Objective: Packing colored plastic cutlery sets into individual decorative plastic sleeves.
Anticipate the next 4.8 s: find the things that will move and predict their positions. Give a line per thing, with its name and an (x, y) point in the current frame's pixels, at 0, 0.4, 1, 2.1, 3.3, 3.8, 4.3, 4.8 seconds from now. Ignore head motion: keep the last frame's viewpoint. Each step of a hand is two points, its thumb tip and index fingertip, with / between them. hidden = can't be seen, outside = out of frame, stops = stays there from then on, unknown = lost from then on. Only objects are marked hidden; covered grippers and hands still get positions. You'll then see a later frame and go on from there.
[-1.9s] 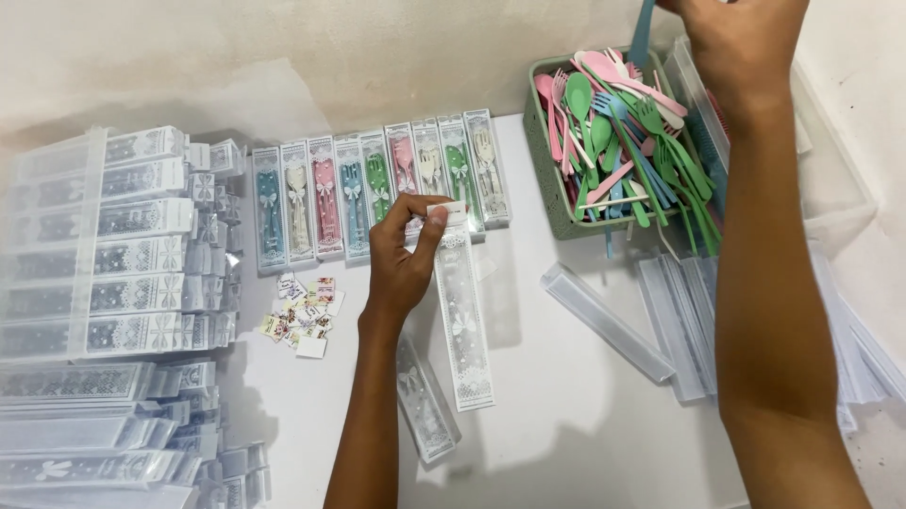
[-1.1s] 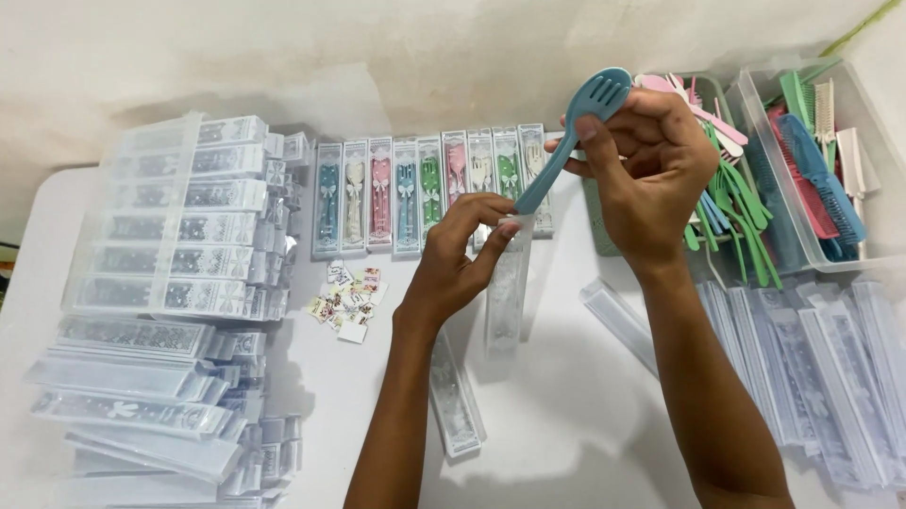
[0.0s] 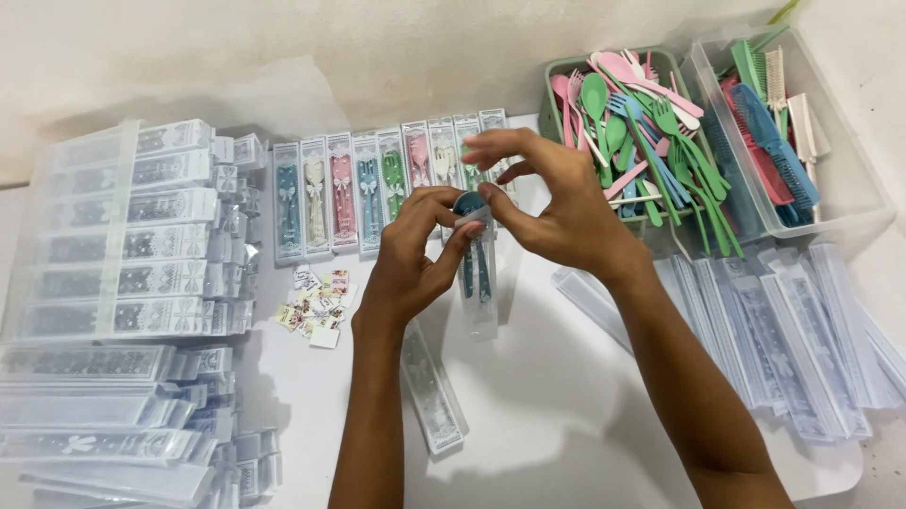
blue spoon and fork: (474, 243) (480, 241) (481, 280) (476, 297) (475, 297) (487, 277) (484, 274) (475, 281)
blue chopsticks: hidden hidden hidden (665, 162) (608, 146) (558, 118) (486, 189) (485, 228)
left hand: (481, 228)/(463, 228) (484, 227)/(467, 227) (483, 226)/(463, 229) (462, 207)/(446, 219) (470, 211)/(457, 220) (495, 229)/(480, 227) (485, 232)/(473, 229) (485, 234)/(476, 227)
right hand: (481, 192)/(473, 165) (480, 207)/(475, 188) (491, 214)/(478, 209) (656, 130)/(655, 118) (613, 141)/(610, 124) (551, 137)/(562, 115) (485, 206)/(496, 127) (485, 208)/(479, 169)

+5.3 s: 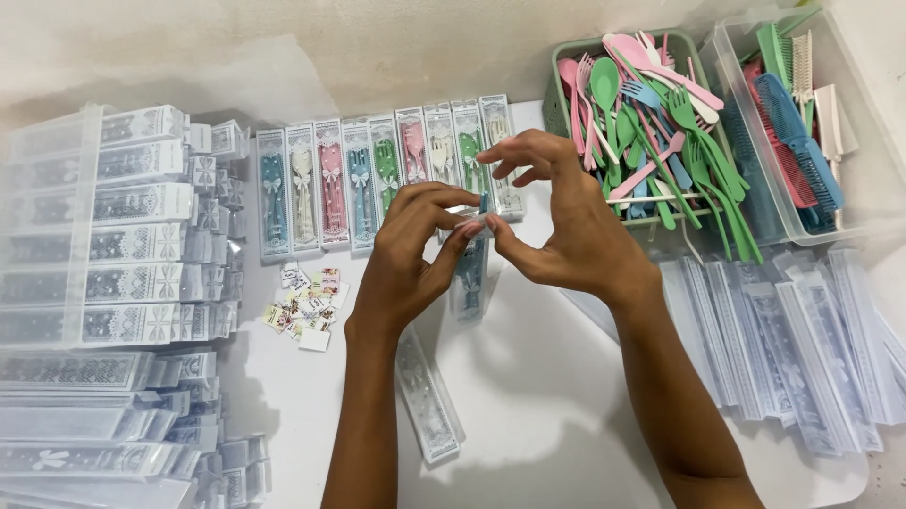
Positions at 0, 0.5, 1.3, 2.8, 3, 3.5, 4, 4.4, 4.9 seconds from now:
clear decorative plastic sleeve: (470, 269) (466, 267) (488, 278) (507, 302) (502, 310) (502, 307) (502, 317) (492, 302) (494, 308)
blue spoon and fork: (470, 277) (466, 276) (491, 287) (506, 309) (501, 318) (503, 318) (501, 325) (493, 311) (495, 315)
blue chopsticks: (480, 247) (472, 273) (494, 286) (510, 314) (506, 322) (507, 320) (507, 326) (497, 313) (499, 317)
left hand: (481, 231)/(468, 226) (475, 228)/(461, 221) (475, 223)/(455, 207) (480, 253)/(484, 238) (482, 253)/(483, 238) (494, 257)/(485, 233) (491, 261)/(488, 243) (473, 239)/(463, 217) (479, 245)/(480, 225)
right hand: (485, 223)/(495, 150) (482, 233)/(478, 182) (487, 238)/(487, 197) (502, 252)/(506, 224) (500, 260)/(488, 220) (503, 255)/(509, 229) (504, 264)/(485, 224) (488, 252)/(493, 212) (493, 254)/(492, 229)

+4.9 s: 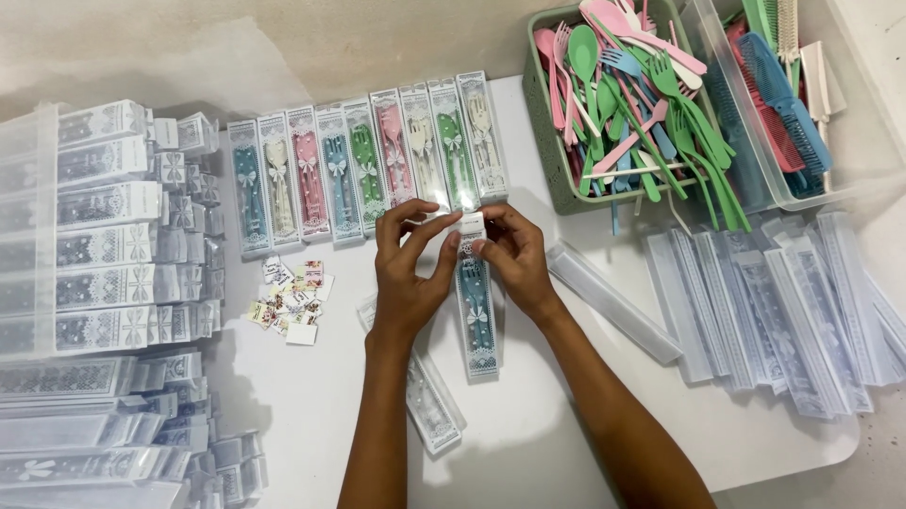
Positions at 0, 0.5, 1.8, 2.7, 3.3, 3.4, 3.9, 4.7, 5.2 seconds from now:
clear decorative plastic sleeve: (476, 303) (480, 300) (514, 137) stops
blue spoon and fork: (477, 310) (481, 306) (514, 137) stops
clear decorative plastic sleeve: (422, 380) (422, 380) (422, 380) (422, 380) (467, 308) (465, 293) (456, 289) (455, 290) (456, 282)
left hand: (457, 237)/(457, 217) (463, 238)/(456, 218) (344, 194)/(327, 178) (321, 192)/(275, 172) (401, 201)/(405, 189) (420, 208)/(423, 191) (424, 214)/(422, 203) stops
right hand: (475, 245)/(473, 219) (470, 238)/(473, 213) (494, 189)/(518, 166) (398, 313)/(412, 269) (436, 288)/(452, 221) (442, 274)/(457, 203) (438, 252)/(453, 199) (449, 215)/(452, 206) (449, 221)/(444, 200)

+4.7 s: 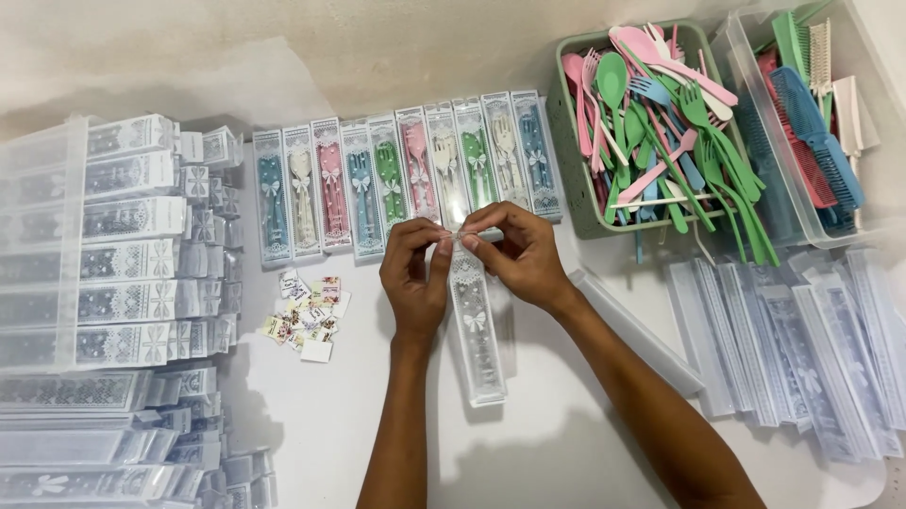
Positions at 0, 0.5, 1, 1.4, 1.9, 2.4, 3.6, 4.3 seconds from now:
clear decorative plastic sleeve: (476, 321) (478, 312) (481, 325) (498, 317) (533, 305) (540, 298) (537, 329) (502, 321)
left hand: (447, 243)/(443, 235) (443, 246)/(442, 235) (438, 250)/(439, 234) (435, 243)/(437, 231) (435, 251)/(434, 240) (449, 246)/(432, 219) (449, 254)/(440, 245) (450, 242)/(452, 245)
right hand: (470, 241)/(473, 233) (470, 247)/(465, 226) (470, 248)/(466, 238) (475, 245)/(472, 241) (473, 233)/(464, 227) (482, 218)/(473, 214) (479, 236)/(475, 230) (467, 242)/(463, 227)

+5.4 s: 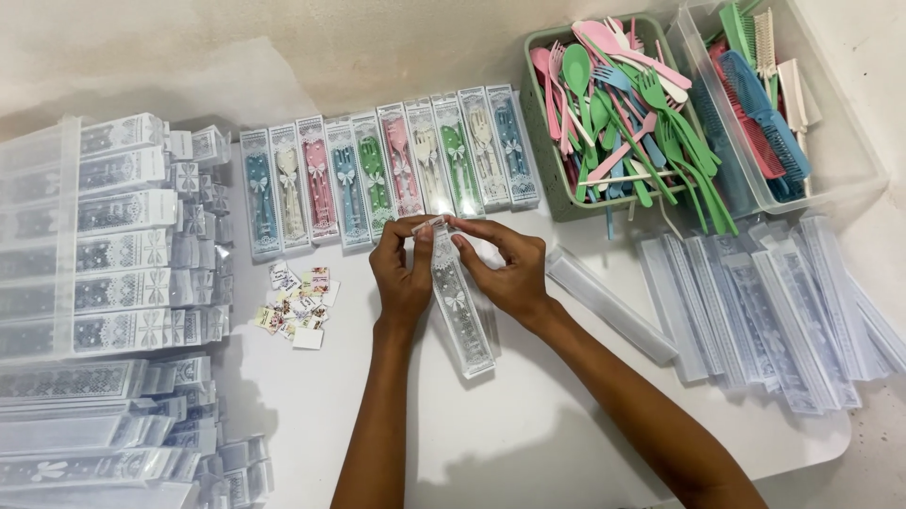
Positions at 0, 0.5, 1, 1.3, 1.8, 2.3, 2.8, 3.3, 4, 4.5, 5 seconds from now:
green chopsticks: hidden hidden (638, 112) (688, 39) (659, 54) (663, 11) (646, 36) (604, 26) (605, 28) (583, 71) (536, 146)
left hand: (428, 230)/(428, 233) (423, 230)/(426, 235) (426, 230)/(430, 232) (423, 229)/(427, 235) (424, 232)/(428, 238) (424, 232)/(428, 236) (423, 230)/(429, 235) (423, 230)/(428, 234) (424, 230)/(429, 235) (439, 229)/(443, 228) (468, 241)/(459, 237)
right hand: (458, 243)/(456, 220) (552, 151)/(549, 142) (628, 122)/(634, 108) (679, 39)/(677, 37) (647, 78)/(657, 74) (630, 36)/(648, 35) outside (614, 5)/(613, 3) (608, 10)/(608, 6) (597, 43)/(594, 40) (530, 138)/(527, 118)

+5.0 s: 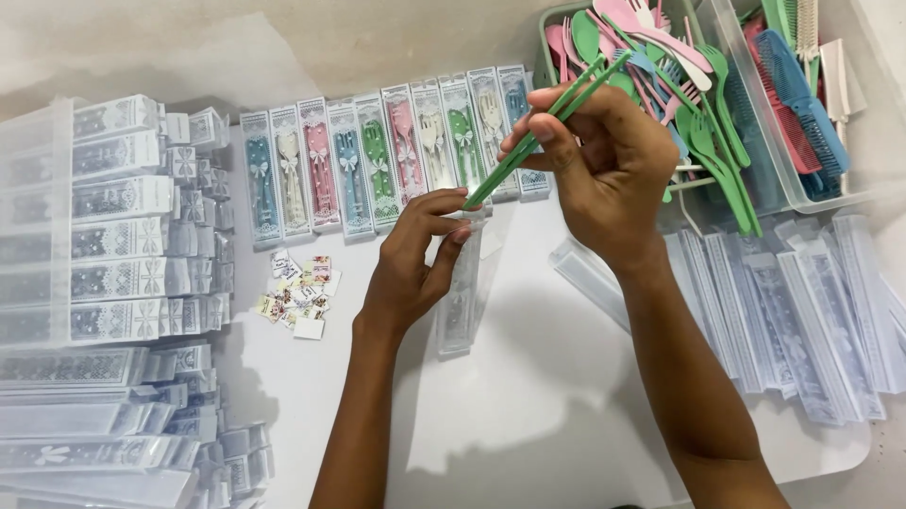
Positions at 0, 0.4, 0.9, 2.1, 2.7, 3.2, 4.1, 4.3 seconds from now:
green chopsticks: (545, 131) (477, 197) (467, 277) (468, 302) stops
green spoon and fork: hidden hidden hidden (714, 161) (714, 151) (668, 138) (606, 45) (632, 33)
left hand: (471, 231)/(461, 227) (469, 233)/(458, 227) (458, 225)/(450, 221) (432, 221)/(438, 221) stops
right hand: (538, 123)/(536, 99) (469, 184)/(487, 100) (473, 196)/(474, 184) (724, 125)/(686, 96) (707, 119)/(696, 99) (688, 93)/(691, 71) outside outside

